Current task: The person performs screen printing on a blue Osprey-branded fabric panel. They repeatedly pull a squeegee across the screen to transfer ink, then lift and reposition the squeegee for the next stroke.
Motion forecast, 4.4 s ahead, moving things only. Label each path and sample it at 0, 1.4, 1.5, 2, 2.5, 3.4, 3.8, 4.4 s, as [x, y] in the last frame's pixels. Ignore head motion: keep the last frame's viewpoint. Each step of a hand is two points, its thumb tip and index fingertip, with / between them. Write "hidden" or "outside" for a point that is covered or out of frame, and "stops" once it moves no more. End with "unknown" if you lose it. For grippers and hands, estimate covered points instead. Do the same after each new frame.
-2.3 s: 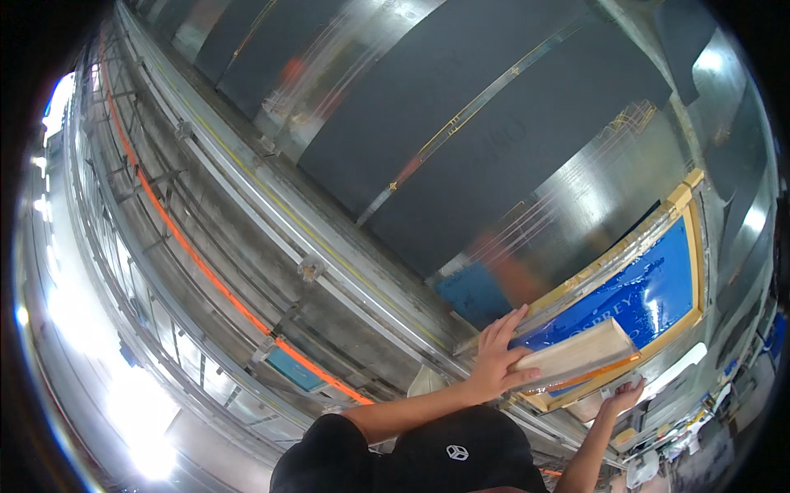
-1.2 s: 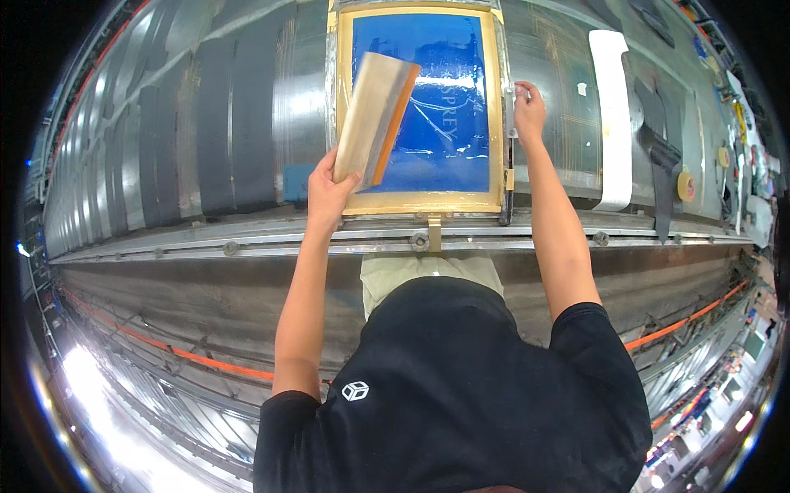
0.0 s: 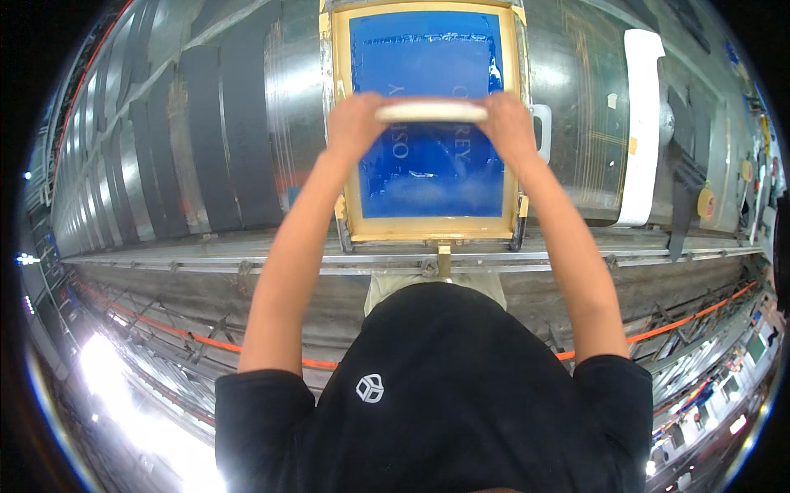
wooden squeegee with orange blade: [431, 112] [459, 181] [462, 189] [446, 235] [443, 238] [439, 218] [438, 190] [440, 216]
left hand: [386, 120]/[391, 103] [407, 197]/[424, 180] [411, 200]/[429, 183] [393, 246]/[413, 232] [393, 246]/[413, 230] [386, 226]/[405, 210] [383, 199]/[401, 184] [389, 223]/[406, 209]
right hand: [483, 123]/[479, 105] [505, 183]/[498, 167] [506, 195]/[499, 180] [490, 244]/[482, 230] [489, 245]/[479, 232] [486, 228]/[477, 213] [485, 205]/[479, 187] [483, 228]/[474, 212]

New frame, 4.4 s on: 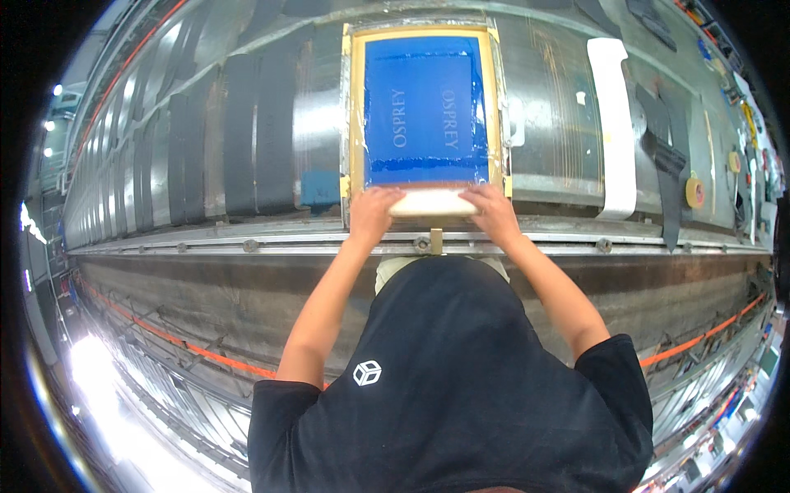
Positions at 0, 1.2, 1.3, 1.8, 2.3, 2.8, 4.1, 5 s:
wooden squeegee with orange blade: [432, 201] [306, 211] [301, 205] [293, 212] [276, 187] [297, 184] [285, 182] [293, 202]
blue printing screen with yellow frame: [425, 116] [293, 133] [289, 131] [288, 137] [302, 134] [283, 139] stops
left hand: [386, 209]/[402, 195] [274, 230]/[282, 209] [271, 225]/[280, 206] [257, 228]/[267, 211] [255, 205]/[255, 194] [270, 199]/[278, 184] [258, 191]/[265, 176] [264, 208]/[272, 196]
right hand: [472, 213]/[462, 196] [373, 96]/[374, 94] [362, 100]/[364, 97] [356, 105]/[359, 101] [361, 106]/[369, 98] [317, 189]/[326, 172] [319, 188]/[307, 170] [330, 208]/[319, 191]

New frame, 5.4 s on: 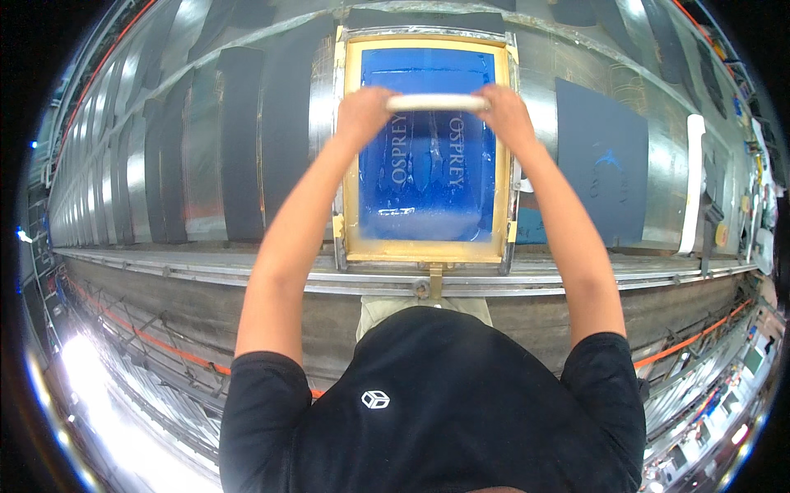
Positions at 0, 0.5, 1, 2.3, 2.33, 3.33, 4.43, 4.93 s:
wooden squeegee with orange blade: [436, 104] [434, 116] [425, 176] [430, 227] [429, 227] [284, 234] [284, 158] [290, 123]
blue printing screen with yellow frame: [427, 147] [427, 147] [427, 147] [432, 154] [430, 153] [268, 156] [266, 162] [263, 161]
left hand: [388, 110]/[396, 97] [390, 120]/[393, 105] [371, 185]/[388, 169] [386, 240]/[399, 219] [385, 241]/[397, 220] [249, 250]/[257, 229] [251, 174]/[259, 155] [257, 134]/[265, 122]
right hand: [478, 112]/[475, 96] [472, 126]/[475, 112] [474, 185]/[468, 167] [525, 129]/[527, 121] [523, 127]/[525, 120] [355, 129]/[358, 126] [363, 132]/[370, 123] [323, 122]/[320, 109]

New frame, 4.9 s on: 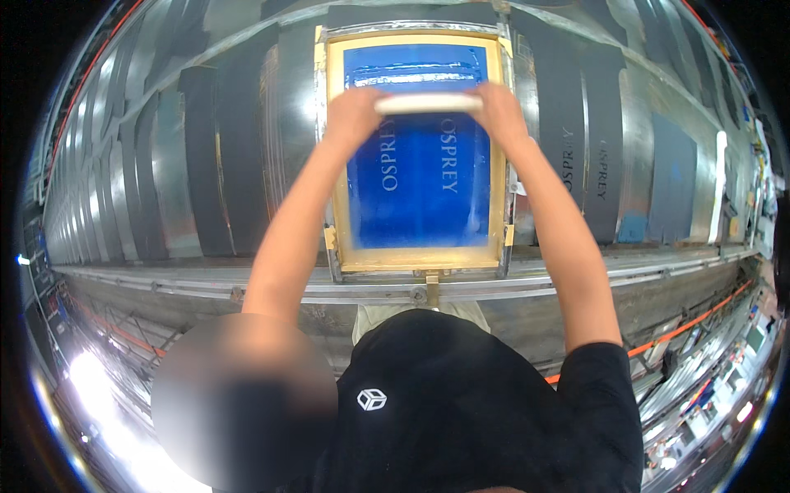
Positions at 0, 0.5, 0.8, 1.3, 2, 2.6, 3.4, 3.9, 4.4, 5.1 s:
wooden squeegee with orange blade: [427, 104] [421, 206] [425, 63] [422, 199] [427, 52] [427, 232] [327, 232] [252, 243] [253, 224] [247, 146]
blue printing screen with yellow frame: [418, 148] [418, 148] [418, 148] [418, 148] [418, 148] [418, 148] [296, 158] [227, 179] [240, 170] [236, 170]
left hand: [379, 109]/[389, 96] [366, 211]/[386, 192] [381, 73]/[386, 61] [367, 206]/[384, 191] [384, 63]/[380, 48] [373, 237]/[388, 222] [293, 250]/[299, 229] [226, 262]/[230, 242] [226, 240]/[230, 222] [218, 159]/[225, 147]
right hand: [471, 109]/[467, 94] [474, 204]/[465, 189] [470, 73]/[469, 61] [473, 206]/[466, 187] [464, 63]/[474, 51] [469, 235]/[467, 215] [419, 104]/[421, 99] [313, 132]/[318, 126] [319, 135]/[328, 123] [279, 146]/[273, 129]

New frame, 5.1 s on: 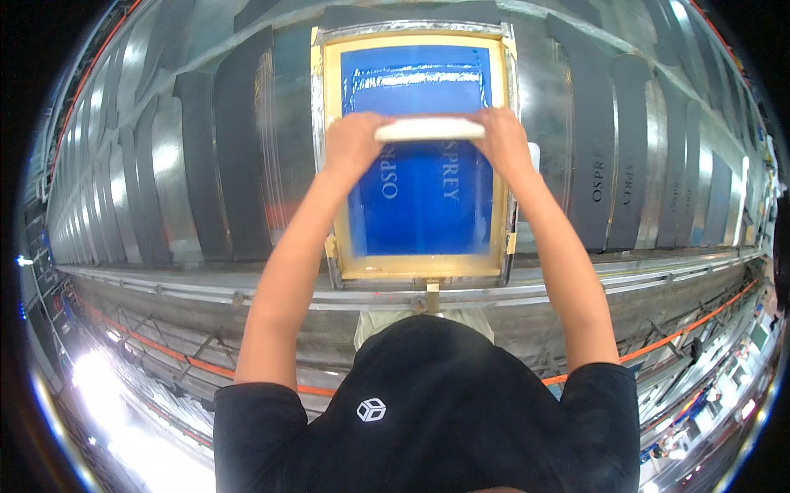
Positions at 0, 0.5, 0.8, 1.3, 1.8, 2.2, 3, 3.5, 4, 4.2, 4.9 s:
wooden squeegee with orange blade: [430, 128] [425, 201] [426, 68] [426, 216] [425, 93] [427, 73] [426, 239] [310, 242] [252, 256] [254, 275] [226, 124]
blue printing screen with yellow frame: [418, 154] [418, 154] [418, 154] [418, 154] [418, 154] [418, 154] [422, 151] [282, 171] [233, 181] stops
left hand: [378, 135]/[390, 122] [369, 210]/[389, 190] [376, 80]/[386, 66] [375, 225]/[390, 208] [373, 107]/[386, 91] [381, 85]/[386, 70] [381, 252]/[395, 229] [279, 263]/[282, 241] [229, 273]/[230, 254] [228, 283]/[231, 268] [202, 138]/[209, 127]
right hand: [474, 138]/[469, 117] [479, 207]/[470, 185] [470, 77]/[466, 60] [479, 222]/[468, 203] [471, 103]/[467, 86] [463, 84]/[469, 70] [526, 129]/[531, 120] [387, 120]/[393, 114] [316, 141]/[323, 134] [316, 134]/[323, 126] [251, 125]/[253, 102]

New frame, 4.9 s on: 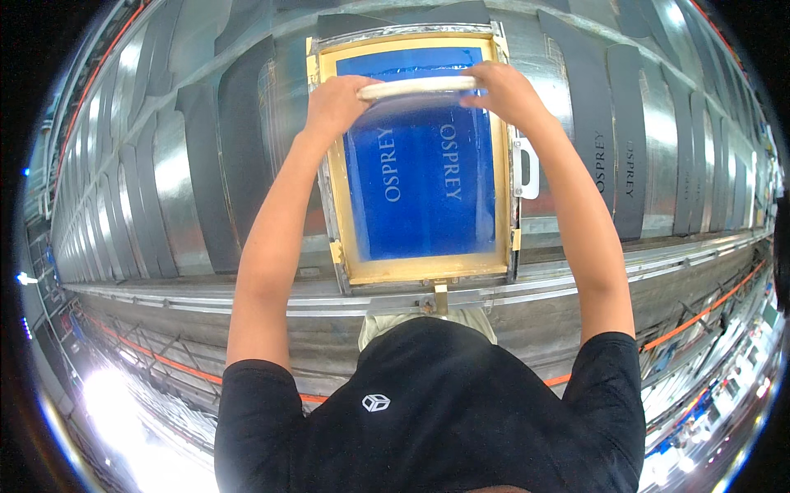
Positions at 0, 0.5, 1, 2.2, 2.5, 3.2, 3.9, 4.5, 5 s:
wooden squeegee with orange blade: [418, 89] [429, 215] [419, 89] [419, 75] [423, 66] [431, 240] [279, 258] [261, 282] [237, 163]
blue printing screen with yellow frame: [420, 158] [420, 158] [420, 158] [420, 158] [420, 158] [420, 158] [254, 186] [238, 191] [238, 192]
left hand: [370, 98]/[379, 88] [379, 223]/[394, 208] [376, 102]/[381, 90] [376, 86]/[379, 75] [379, 78]/[380, 65] [385, 255]/[396, 237] [256, 275]/[254, 257] [235, 292]/[237, 277] [209, 182]/[214, 167]
right hand: [465, 98]/[465, 74] [483, 217]/[472, 201] [463, 95]/[464, 82] [460, 77]/[462, 64] [461, 74]/[468, 59] [506, 166]/[520, 144] [341, 140]/[345, 134] [315, 144]/[319, 136] [272, 156]/[275, 131]

